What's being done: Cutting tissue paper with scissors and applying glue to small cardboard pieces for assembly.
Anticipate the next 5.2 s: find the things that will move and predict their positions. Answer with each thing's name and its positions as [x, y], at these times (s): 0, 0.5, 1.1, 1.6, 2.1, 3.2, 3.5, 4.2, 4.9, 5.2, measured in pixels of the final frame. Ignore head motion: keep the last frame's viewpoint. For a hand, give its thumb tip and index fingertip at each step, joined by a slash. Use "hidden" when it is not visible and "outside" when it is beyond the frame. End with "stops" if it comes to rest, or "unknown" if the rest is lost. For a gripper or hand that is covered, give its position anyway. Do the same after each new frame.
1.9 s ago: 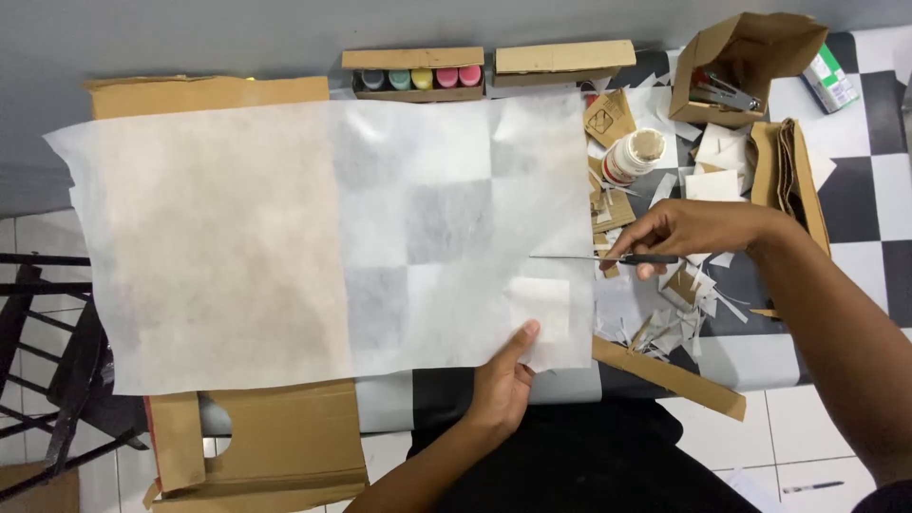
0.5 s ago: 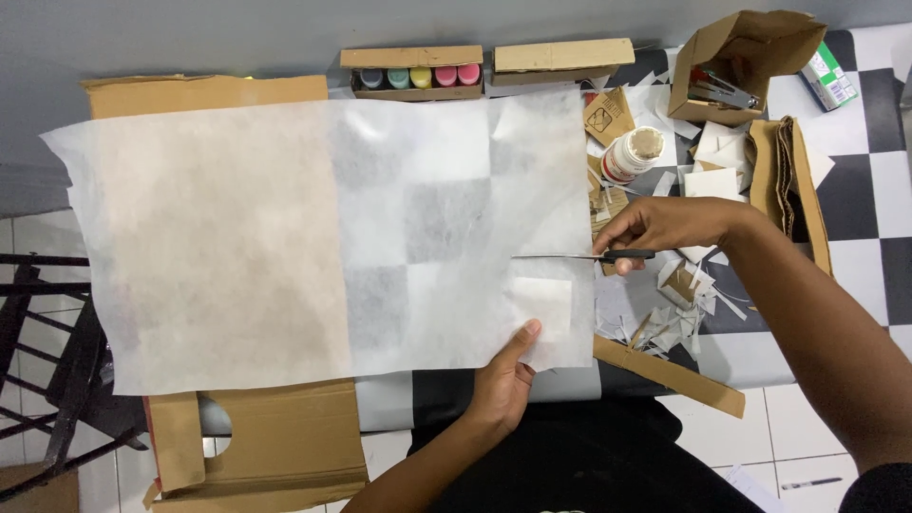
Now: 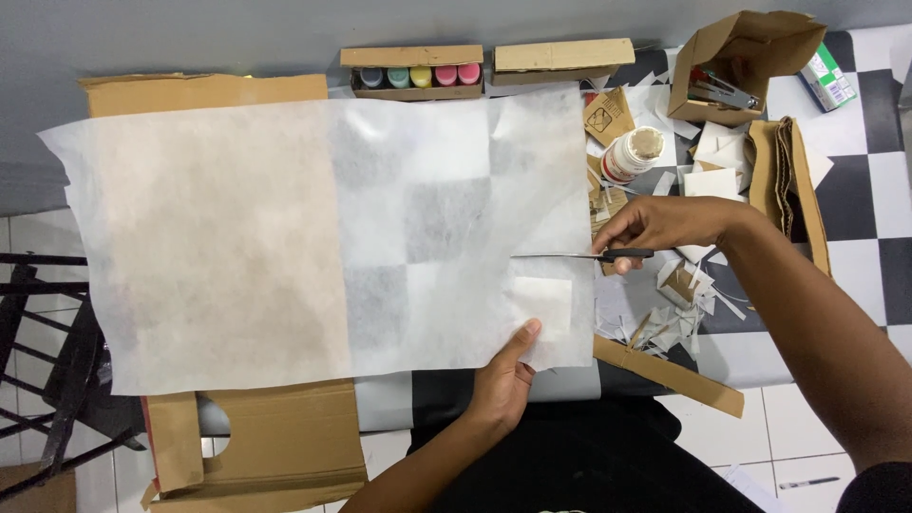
large white tissue sheet: [338, 241] [338, 242] [341, 241] [342, 240] [342, 235] [346, 240] [348, 241] stops
black-handled scissors: [590, 255] [584, 257] [644, 247] [617, 280] [628, 270] [632, 261] [630, 263] [641, 258] [657, 398] [600, 409]
small cardboard square with white face: [542, 306] [543, 307] [545, 306] [558, 307] [567, 303] [577, 294] [578, 293] [592, 284] [599, 276] [597, 278]
left hand: [536, 327]/[538, 318] [538, 327]/[536, 317] [541, 325]/[540, 319] [516, 322]/[528, 305] [490, 347]/[526, 376] [540, 310]/[530, 274] [587, 278]/[592, 223] [586, 281]/[583, 271] [601, 271]/[585, 253] [601, 272]/[595, 263]
right hand: [619, 271]/[588, 265] [605, 275]/[607, 276] [628, 293]/[619, 270] [575, 307]/[579, 278] [583, 302]/[592, 275] [583, 292]/[596, 272] [592, 294]/[606, 275] [603, 287]/[617, 265] [627, 420]/[635, 406] [575, 442]/[593, 439]

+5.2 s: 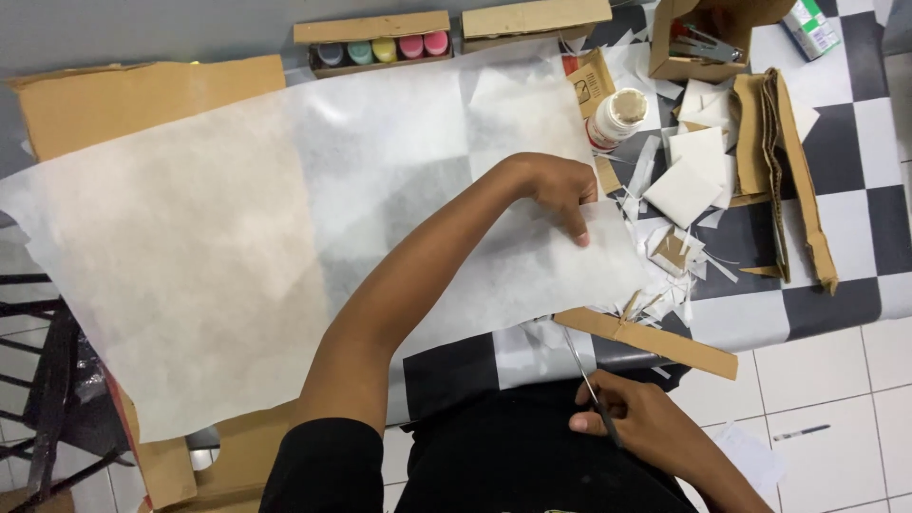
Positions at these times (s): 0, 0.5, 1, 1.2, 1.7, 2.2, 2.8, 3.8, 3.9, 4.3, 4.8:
black-handled scissors: [589, 385] [559, 357] [559, 356] [561, 355] [563, 353] [559, 348] [557, 341] [551, 330] [551, 328] [550, 322] [549, 317]
right hand: [566, 420]/[585, 415] [535, 379]/[547, 387] [535, 386]/[551, 382] [535, 383]/[552, 383] [538, 384]/[556, 379] [537, 383]/[555, 380] [536, 376]/[552, 372] [527, 361]/[544, 359] [527, 357]/[543, 356] [529, 353]/[543, 346] [527, 345]/[542, 343]

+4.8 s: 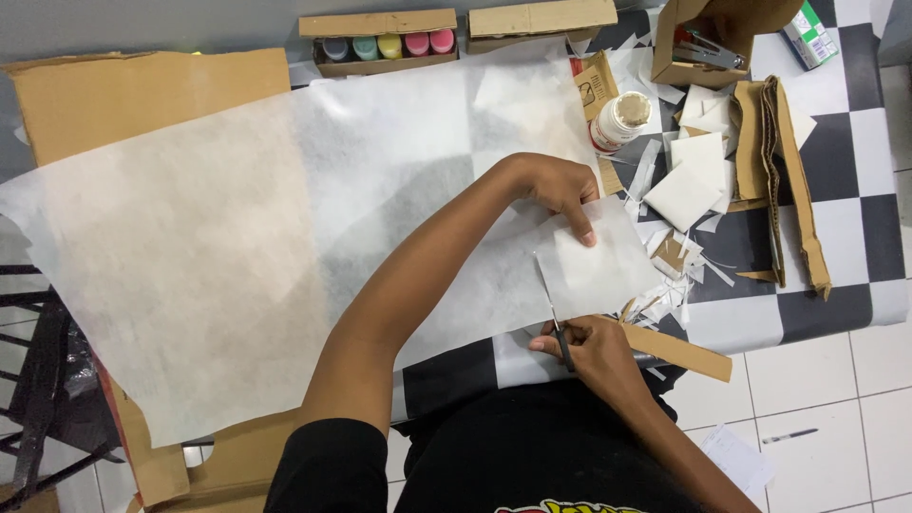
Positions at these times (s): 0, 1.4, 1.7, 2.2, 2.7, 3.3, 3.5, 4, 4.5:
black-handled scissors: [554, 316] [550, 299] [549, 296] [547, 292] [546, 290] [548, 291] [565, 308] [673, 258] [644, 256]
left hand: [591, 256]/[583, 245] [592, 258]/[580, 246] [592, 255]/[580, 245] [591, 254]/[580, 244] [592, 252]/[582, 243] [586, 249]/[579, 242] [587, 250]/[579, 241] [587, 254]/[584, 247] [534, 248]/[528, 230]
right hand: [532, 343]/[546, 342] [531, 321]/[568, 347] [519, 314]/[557, 333] [522, 312]/[557, 332] [516, 304]/[547, 318] [519, 310]/[547, 323] [541, 334]/[580, 355] [619, 284]/[641, 257] [602, 279]/[620, 260]

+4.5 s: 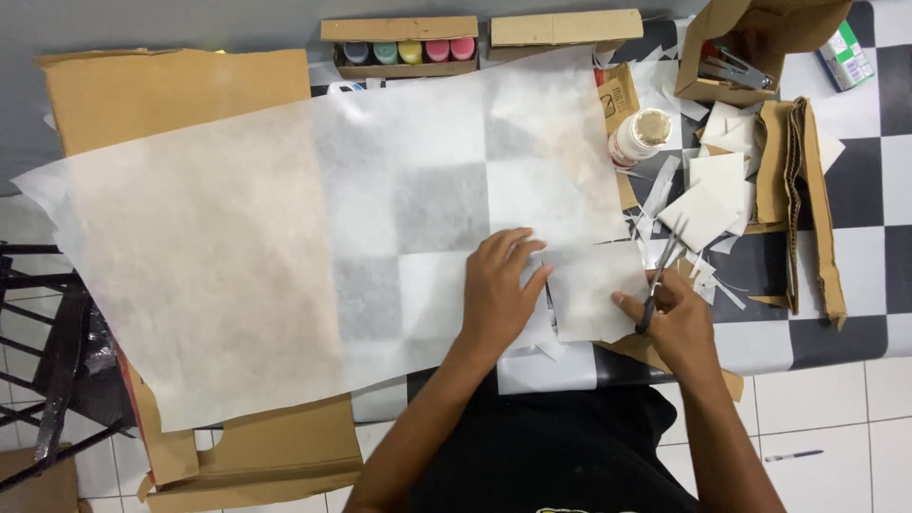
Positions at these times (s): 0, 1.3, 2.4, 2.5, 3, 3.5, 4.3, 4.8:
black-handled scissors: [658, 278] [626, 251] [595, 249] [594, 248] [594, 248] [596, 248] [611, 262] [583, 314]
small square tissue piece: [598, 292] [567, 293] stops
left hand: [547, 265]/[542, 245] [543, 226]/[536, 231] stops
right hand: [614, 299]/[633, 279] [643, 286]/[650, 253] [607, 285]/[637, 253] [608, 284]/[639, 242] [610, 281]/[611, 266] [615, 278]/[614, 262] [631, 299]/[623, 268] [567, 342]/[572, 346]

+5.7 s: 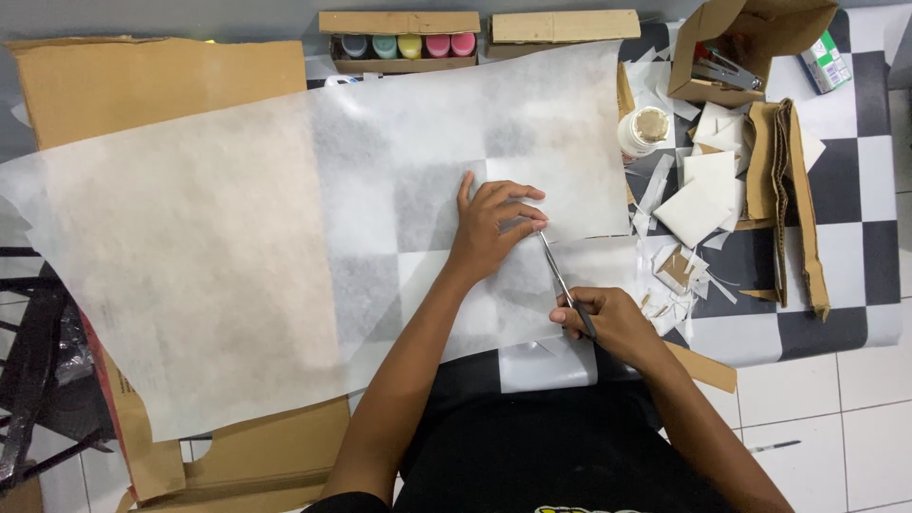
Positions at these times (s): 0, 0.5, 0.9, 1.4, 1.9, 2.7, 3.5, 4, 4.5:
large white tissue sheet: [331, 235] [330, 237] [329, 237] [328, 240] [327, 240] [330, 252] [329, 256] [335, 258] [265, 259]
black-handled scissors: [564, 288] [561, 290] [559, 294] [562, 307] [650, 323] [719, 284] [690, 284] [704, 291] [693, 268]
small square tissue piece: [598, 268] [598, 268] [598, 268] [598, 268] [598, 268] [642, 296] [639, 287] [652, 285] [293, 248]
left hand: [544, 222]/[543, 221] [546, 223]/[543, 222] [545, 223]/[543, 222] [545, 223]/[544, 222] [545, 227]/[542, 224] [574, 275]/[562, 277] [572, 267]/[572, 266] [560, 250]/[567, 257] [280, 278]/[270, 291]
right hand: [551, 313]/[553, 316] [548, 314]/[551, 317] [546, 312]/[550, 320] [550, 320]/[553, 323] [601, 341]/[621, 291] [651, 309]/[676, 269] [652, 299]/[671, 284] [654, 289]/[673, 283] [656, 286]/[672, 285]

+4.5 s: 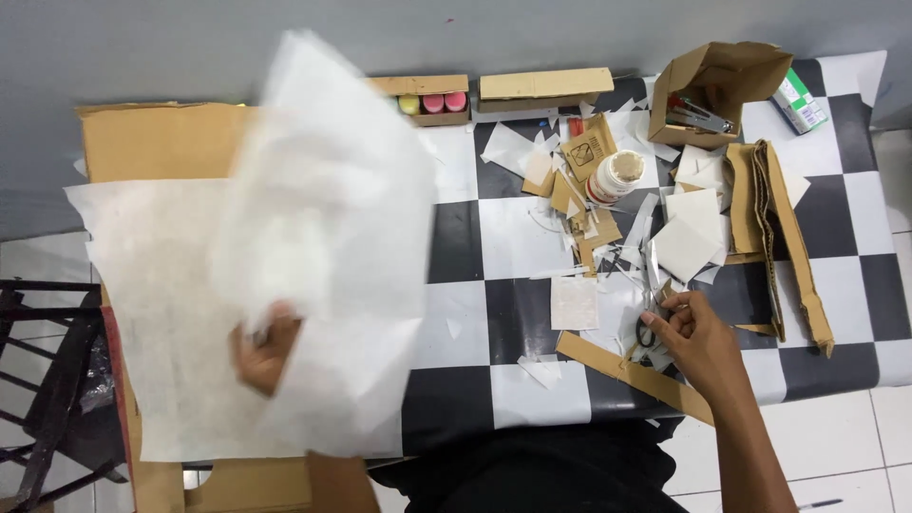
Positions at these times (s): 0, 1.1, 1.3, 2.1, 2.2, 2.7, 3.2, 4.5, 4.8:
large white tissue sheet: [271, 285] [249, 316] stops
small square tissue piece: [289, 268] [490, 258] [532, 249] [524, 224] [527, 225] [526, 237] [526, 241] [534, 231] [538, 215]
small cardboard square with white face: [574, 304] [574, 303] [588, 287] [540, 236] [542, 237] [532, 239] [535, 239] [537, 231] [528, 228]
left hand: [285, 303]/[274, 315] [464, 255]/[450, 251] [504, 243]/[497, 227] [512, 233]/[502, 215] [514, 234]/[503, 215] [514, 230]/[499, 206] [367, 160]/[324, 135] [525, 221]/[510, 211] [535, 239]/[482, 194]
right hand: [647, 316]/[665, 315] [575, 326]/[599, 295] [583, 310]/[593, 300] [552, 236]/[545, 224] [556, 231]/[546, 221] [538, 240]/[545, 232] [539, 246]/[546, 245] [541, 240]/[555, 232] [572, 233]/[579, 233]

